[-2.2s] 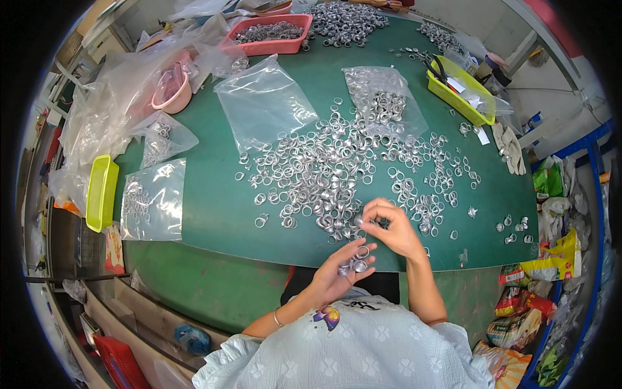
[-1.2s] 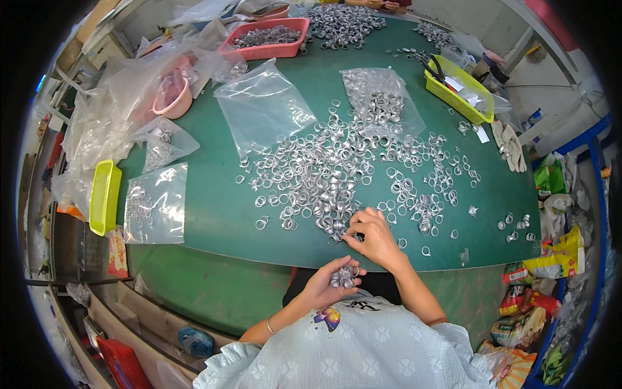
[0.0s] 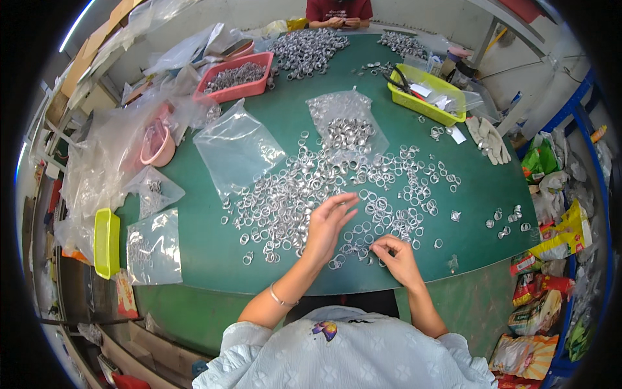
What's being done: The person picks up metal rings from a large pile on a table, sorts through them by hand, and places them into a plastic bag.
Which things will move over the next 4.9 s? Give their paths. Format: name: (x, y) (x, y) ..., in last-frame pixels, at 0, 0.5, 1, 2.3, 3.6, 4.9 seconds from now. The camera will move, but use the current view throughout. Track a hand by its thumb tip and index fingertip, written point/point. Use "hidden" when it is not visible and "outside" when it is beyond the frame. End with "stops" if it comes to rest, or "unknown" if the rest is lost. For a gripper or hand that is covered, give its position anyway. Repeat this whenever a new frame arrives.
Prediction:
handful of silver rings: hidden hidden hidden (335, 274) (292, 307) (288, 271)
left hand: (343, 206)/(347, 191) (321, 264)/(326, 249) (255, 247)/(266, 229) (334, 266)/(348, 259) (285, 287)/(301, 288) (275, 259)/(288, 251)
right hand: (373, 249)/(371, 247) (311, 212)/(307, 189) (364, 227)/(362, 217) (361, 218)/(363, 212) (295, 274)/(292, 264) (291, 258)/(286, 250)

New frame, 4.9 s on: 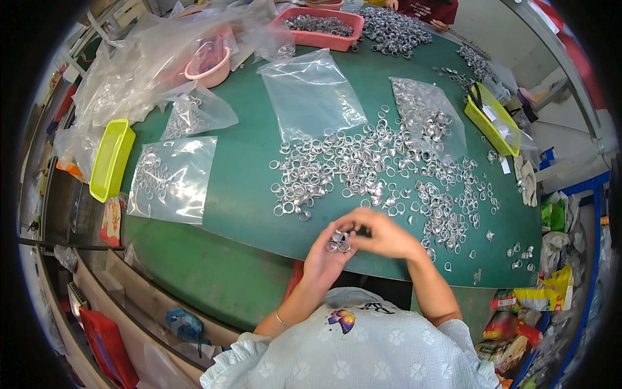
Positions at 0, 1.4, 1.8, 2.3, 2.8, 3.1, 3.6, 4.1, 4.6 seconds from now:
handful of silver rings: (339, 242) (358, 229) (361, 231) (362, 223) (366, 226) (363, 230) (369, 234) (366, 230) (372, 228)
left hand: (330, 225)/(344, 221) (360, 226)/(363, 209) (359, 225)/(368, 211) (352, 218)/(366, 200) (363, 224)/(368, 205) (360, 223)/(366, 207) (358, 219)/(373, 215) (358, 214)/(374, 208) (365, 214)/(376, 206)
right hand: (353, 229)/(349, 219) (372, 197)/(377, 195) (380, 192)/(385, 188) (385, 204)/(384, 196) (384, 209)/(382, 203) (399, 197)/(397, 197) (399, 198)/(403, 197) (386, 195)/(389, 190) (401, 211)/(401, 202)

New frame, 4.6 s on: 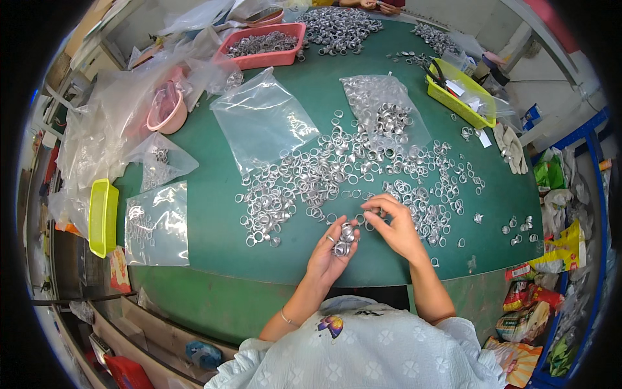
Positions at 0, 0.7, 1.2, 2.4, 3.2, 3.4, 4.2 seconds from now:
handful of silver rings: (344, 240) (378, 120) hidden hidden hidden hidden hidden
large pile of silver rings: (311, 179) (311, 179) (322, 174) (356, 189) (366, 195) (367, 203) (364, 208)
left hand: (333, 228)/(344, 216) (378, 122)/(371, 106) (347, 198)/(363, 180) (356, 150)/(355, 132) (360, 187)/(359, 171) (358, 213)/(360, 194) (382, 209)/(390, 189)
right hand: (366, 219)/(364, 209) (402, 223)/(399, 218) (383, 195)/(387, 189) (386, 186)/(393, 161) (394, 189)/(395, 166) (390, 218)/(389, 191) (407, 192)/(402, 193)

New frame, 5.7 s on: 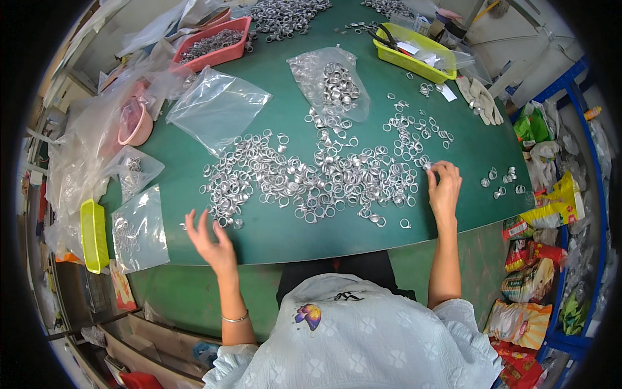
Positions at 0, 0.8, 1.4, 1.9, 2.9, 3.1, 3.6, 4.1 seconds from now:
wide-faced silver ring: (428, 166) (449, 171) stops
left hand: (214, 224)/(206, 211) (302, 215)/(314, 198) (298, 213)/(312, 200) (296, 208)/(304, 197) (338, 222)/(346, 210) (329, 220)/(347, 213) (339, 221)/(353, 214) (335, 212)/(348, 211)
right hand: (431, 173)/(433, 170) (452, 173)/(455, 174) (439, 174)/(443, 163) (374, 174)/(373, 163) (360, 173)/(362, 168) (356, 172)/(357, 165) (352, 159)/(352, 154) (346, 173)/(345, 162)

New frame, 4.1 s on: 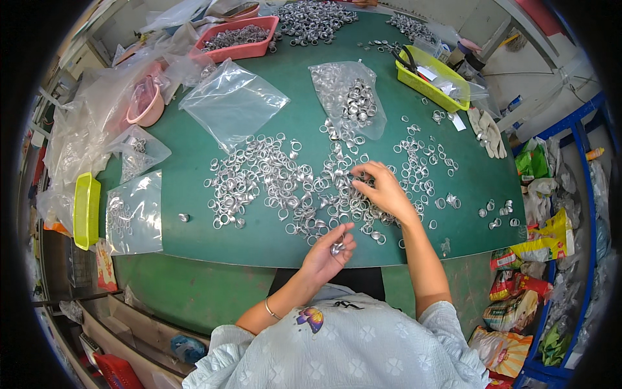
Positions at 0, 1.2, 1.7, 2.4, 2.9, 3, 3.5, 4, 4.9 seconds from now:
handful of silver rings: (337, 248) (335, 257) (339, 255) (345, 257) (350, 254) (352, 250) (344, 257) stops
left hand: (338, 224)/(351, 225) (346, 236)/(357, 231) (344, 233)/(357, 235) (346, 239)/(362, 239) (354, 234)/(368, 235) (353, 235)/(364, 232) (354, 243)/(360, 230) stops
right hand: (354, 188)/(354, 178) (356, 186)/(361, 181) (387, 219)/(384, 210) (393, 215)/(395, 206) (387, 228)/(385, 225) (381, 236)/(378, 231) (383, 208)/(384, 201) (410, 201)/(406, 190) (371, 208)/(375, 207)

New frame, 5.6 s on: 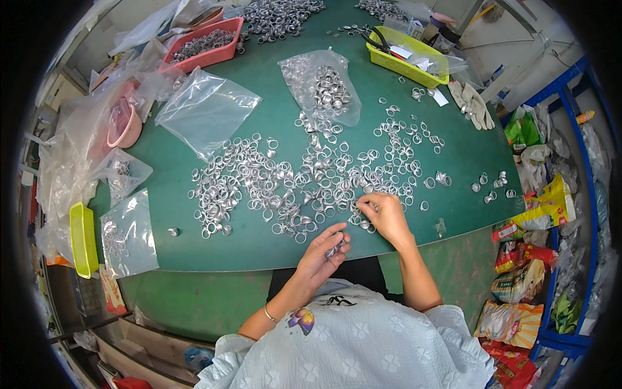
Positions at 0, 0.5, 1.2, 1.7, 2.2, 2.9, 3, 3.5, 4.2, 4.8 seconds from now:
handful of silver rings: (333, 249) (334, 249) (333, 251) (335, 252) (279, 266) (260, 271) (253, 276) (232, 277) (167, 239) (245, 262)
wide-faced silver ring: (173, 231) (173, 231) (173, 231) (173, 231) (173, 231) (173, 231) (173, 231) (218, 216) (164, 231) (151, 234)
small bunch of silver rings: (375, 206) (388, 200) (405, 192) (375, 197) (212, 197) hidden hidden hidden hidden hidden
left hand: (339, 235)/(344, 225) (340, 235)/(344, 226) (339, 236)/(343, 226) (339, 235)/(346, 226) (277, 251)/(281, 242) (260, 261)/(264, 251) (253, 266)/(256, 256) (228, 265)/(227, 253) (169, 233)/(162, 229) (230, 246)/(244, 236)
right hand: (360, 206)/(362, 200) (386, 184)/(377, 190) (426, 188)/(405, 179) (387, 199)/(373, 186) (212, 191)/(207, 191) (199, 204)/(193, 195) (189, 231)/(174, 219) (226, 209)/(222, 216) (234, 212)/(227, 205) (244, 249)/(235, 239)

